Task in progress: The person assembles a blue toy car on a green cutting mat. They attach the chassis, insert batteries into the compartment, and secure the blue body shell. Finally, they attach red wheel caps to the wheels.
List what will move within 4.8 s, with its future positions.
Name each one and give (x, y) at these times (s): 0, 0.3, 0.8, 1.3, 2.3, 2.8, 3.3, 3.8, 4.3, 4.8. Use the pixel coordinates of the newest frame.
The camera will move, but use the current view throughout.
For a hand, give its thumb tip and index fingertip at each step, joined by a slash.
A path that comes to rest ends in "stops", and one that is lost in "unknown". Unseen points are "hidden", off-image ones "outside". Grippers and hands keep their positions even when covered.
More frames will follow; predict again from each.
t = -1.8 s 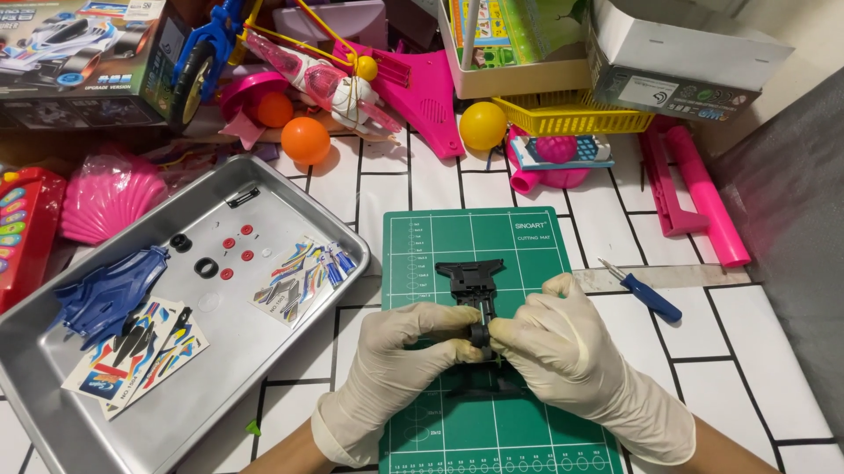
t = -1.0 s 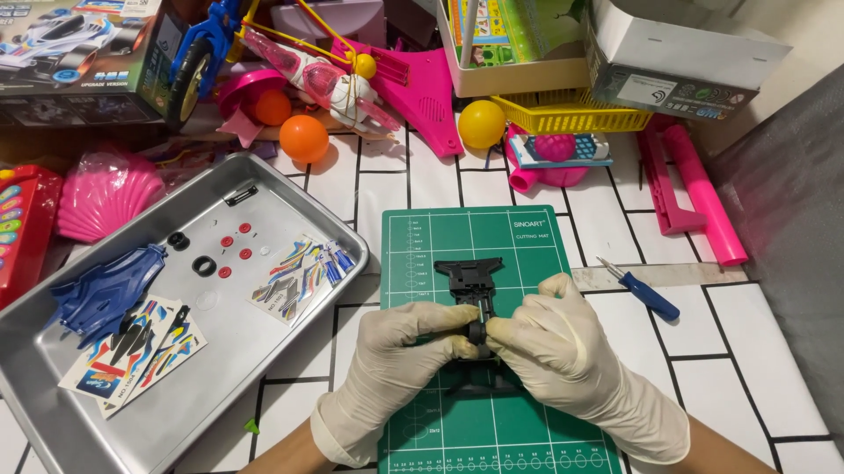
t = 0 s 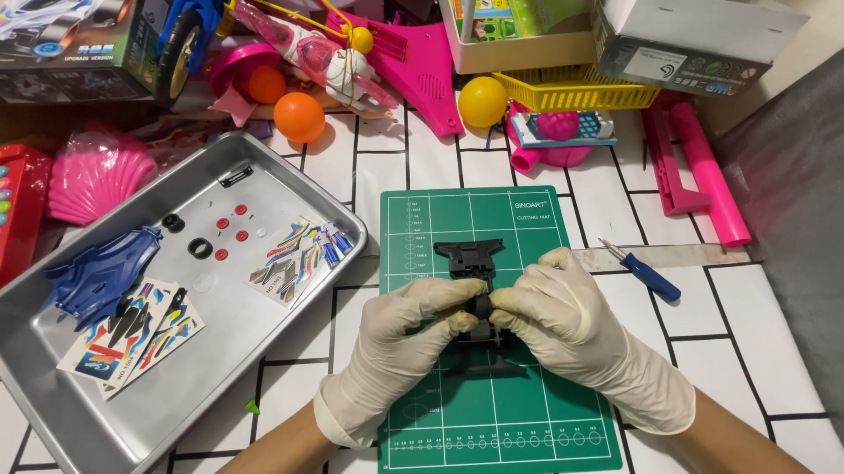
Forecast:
left hand: (473, 319)/(472, 286) (472, 320)/(473, 289) (474, 319)/(471, 298) (472, 324)/(467, 313) (472, 322)/(468, 312) (468, 318)/(471, 301) (463, 311)/(464, 284) (469, 324)/(468, 295) (468, 322)/(465, 295) (468, 317)/(465, 287)
right hand: (489, 309)/(495, 301) (490, 307)/(496, 306) (492, 311)/(494, 311) (490, 314)/(495, 318) (485, 310)/(492, 318) (485, 310)/(489, 308) (489, 306)/(490, 291) (494, 310)/(492, 308) stops

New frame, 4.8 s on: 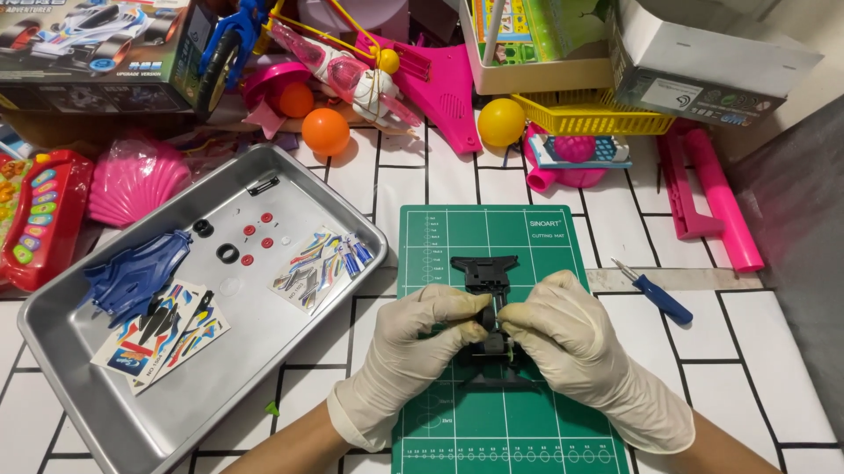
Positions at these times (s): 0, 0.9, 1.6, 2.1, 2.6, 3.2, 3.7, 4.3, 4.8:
thin metal axle: hidden (506, 292) (519, 285) (528, 281) (523, 280) (518, 279) (518, 283) (517, 277) (518, 270)
black toy wheel hub: (203, 228) (203, 228) (198, 230) (210, 228) (442, 297) hidden hidden hidden hidden
left hand: (484, 331)/(482, 302) (491, 309)/(484, 277) (199, 235)/(186, 237) (211, 235)/(202, 221) (451, 311)/(445, 292) (460, 308)/(466, 286) (463, 307)/(468, 288) (465, 300)/(469, 282) (456, 276)/(456, 254)
right hand: (505, 321)/(503, 318) (511, 290)/(515, 285) (547, 258)/(537, 245) (533, 276)/(526, 275) (530, 275)/(524, 274) (531, 273)/(526, 272) (536, 278)/(529, 278) (522, 270)/(518, 275) (516, 272)/(516, 263)

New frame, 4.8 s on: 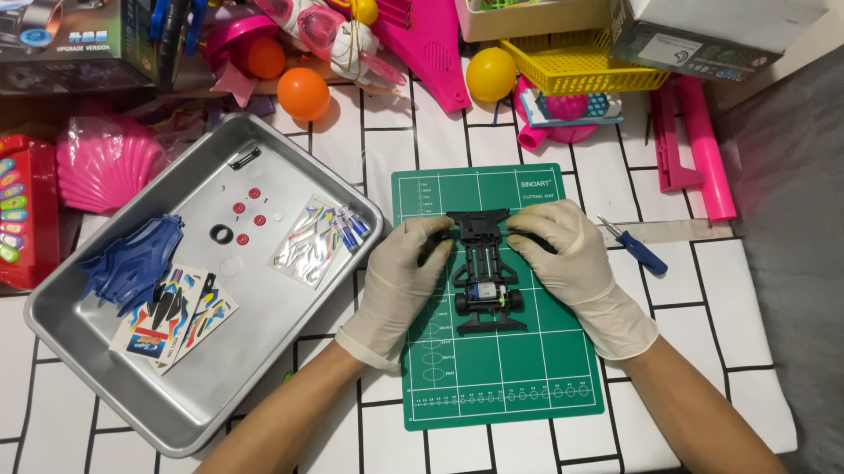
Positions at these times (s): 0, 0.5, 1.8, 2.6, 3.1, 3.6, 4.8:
right hand: (509, 234)/(509, 227) (527, 237)/(527, 220) (505, 235)/(511, 217) (499, 241)/(506, 226) stops

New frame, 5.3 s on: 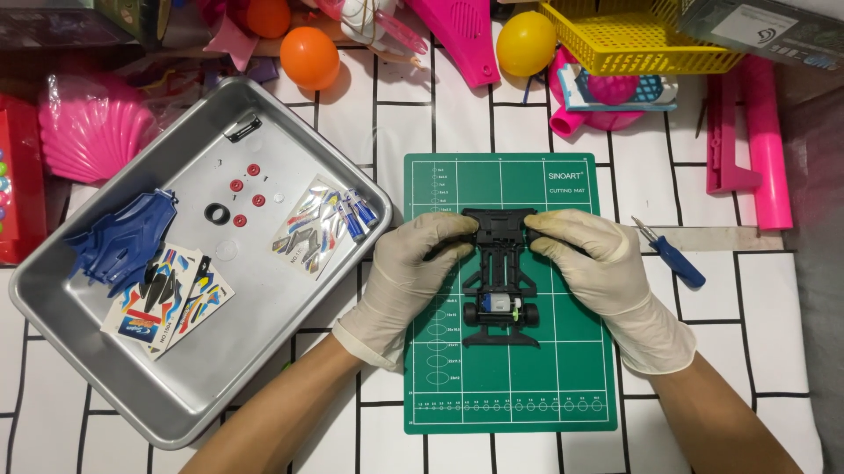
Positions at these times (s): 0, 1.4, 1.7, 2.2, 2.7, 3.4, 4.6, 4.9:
right hand: (525, 241)/(531, 224) (531, 246)/(532, 232) (530, 243)/(532, 232) (524, 247)/(531, 232) (524, 248)/(530, 233) (521, 250)/(529, 232) (528, 234)/(550, 171) (496, 258)/(518, 195)

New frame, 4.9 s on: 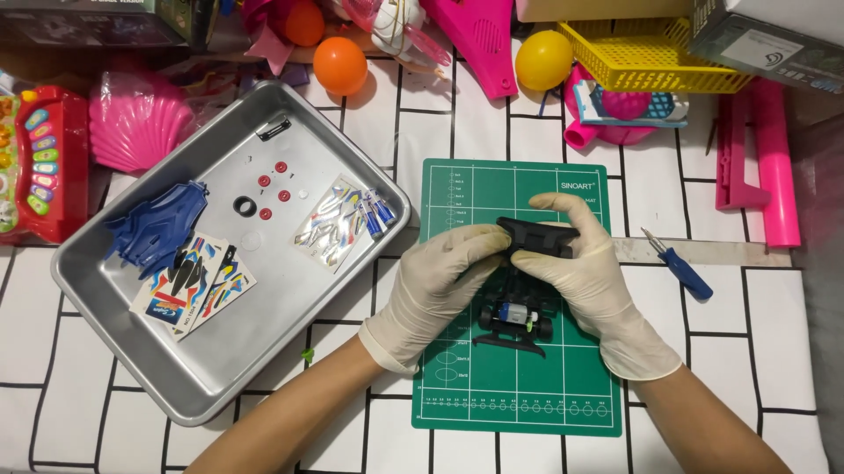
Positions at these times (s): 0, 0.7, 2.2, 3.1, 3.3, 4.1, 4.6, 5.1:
black rubber tire: (244, 205) (258, 203) (494, 243) (499, 247) stops
left hand: (503, 245)/(506, 233) (259, 222)/(255, 194) (497, 259)/(495, 231) (504, 261)/(494, 233) (504, 263)/(493, 235) (502, 264)/(491, 234) (503, 264)/(494, 238) (503, 262)/(496, 242)

